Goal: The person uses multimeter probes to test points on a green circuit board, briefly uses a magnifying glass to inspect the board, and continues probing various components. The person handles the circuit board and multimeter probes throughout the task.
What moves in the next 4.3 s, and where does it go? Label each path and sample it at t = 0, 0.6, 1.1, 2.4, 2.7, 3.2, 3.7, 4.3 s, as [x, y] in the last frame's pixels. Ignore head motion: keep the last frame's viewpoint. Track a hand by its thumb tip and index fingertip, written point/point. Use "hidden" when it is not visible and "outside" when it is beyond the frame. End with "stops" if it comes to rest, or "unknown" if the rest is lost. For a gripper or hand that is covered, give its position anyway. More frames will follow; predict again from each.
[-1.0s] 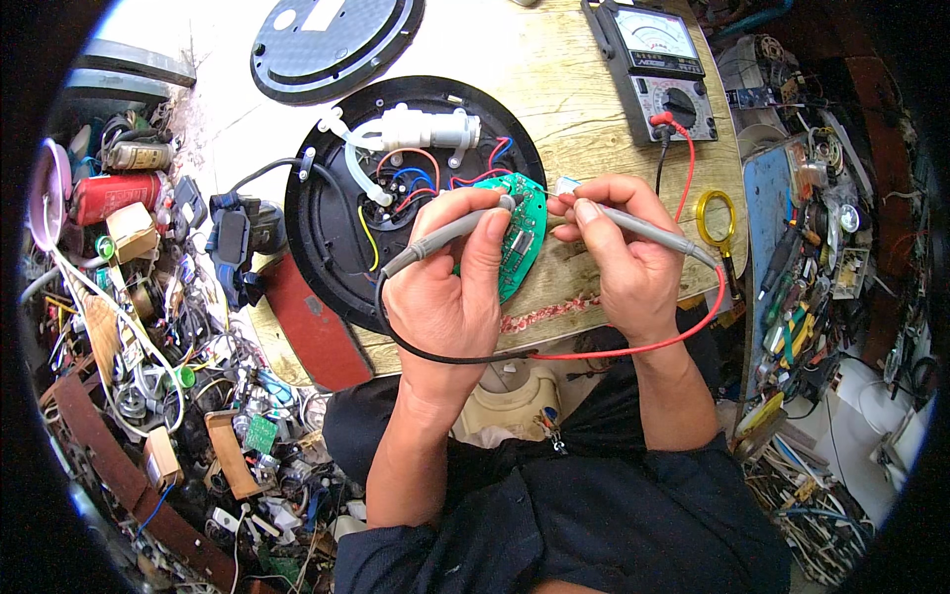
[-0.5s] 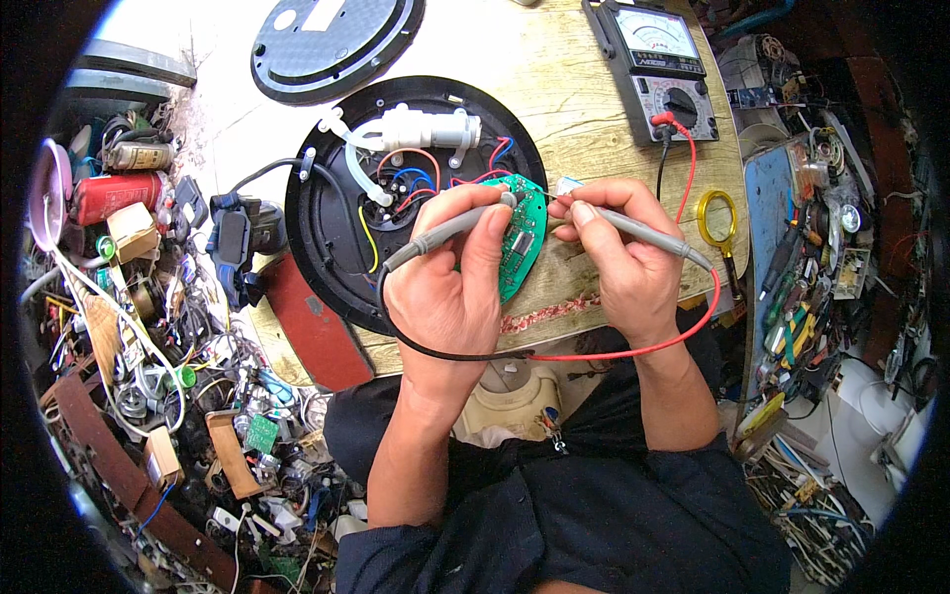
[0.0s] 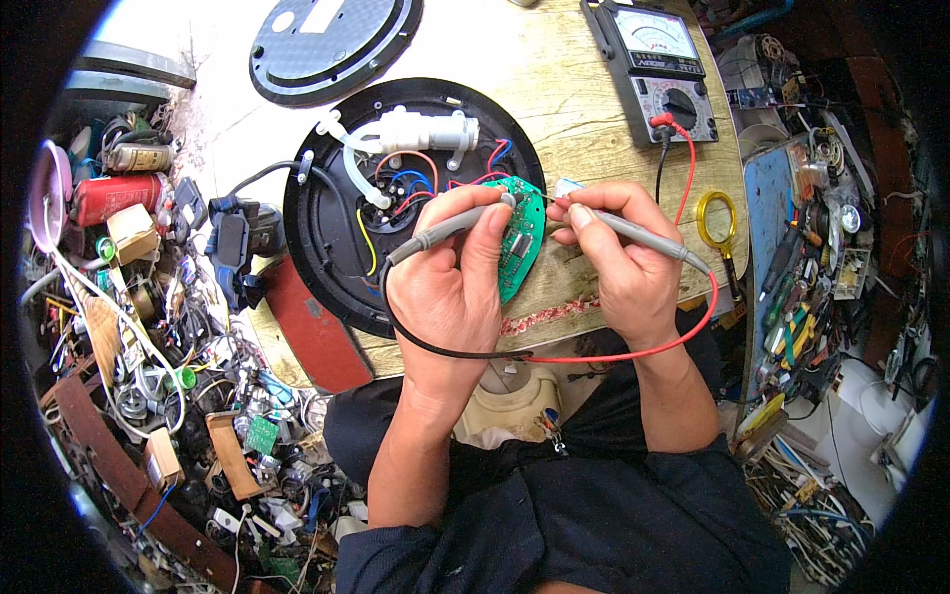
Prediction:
grey multimeter probe with black lead: [444, 230] [447, 229] [451, 228] [452, 227] [450, 228] [567, 307] [600, 315] [629, 251]
grey multimeter probe with red lead: [635, 232] [636, 232] [635, 234] [630, 234] [630, 235] [599, 321] [587, 328] [375, 256]
left hand: [497, 210]/[492, 194] [499, 209]/[494, 193] [501, 209]/[497, 197] [499, 208]/[494, 202] [501, 211]/[494, 201] [576, 301]/[612, 250] [571, 327]/[555, 230] [442, 218]/[429, 192]
right hand: [577, 210]/[574, 199] [577, 210]/[574, 199] [575, 212]/[573, 202] [566, 215]/[568, 208] [567, 214]/[571, 200] [535, 294]/[568, 232] [533, 285]/[550, 250] [583, 228]/[582, 198]

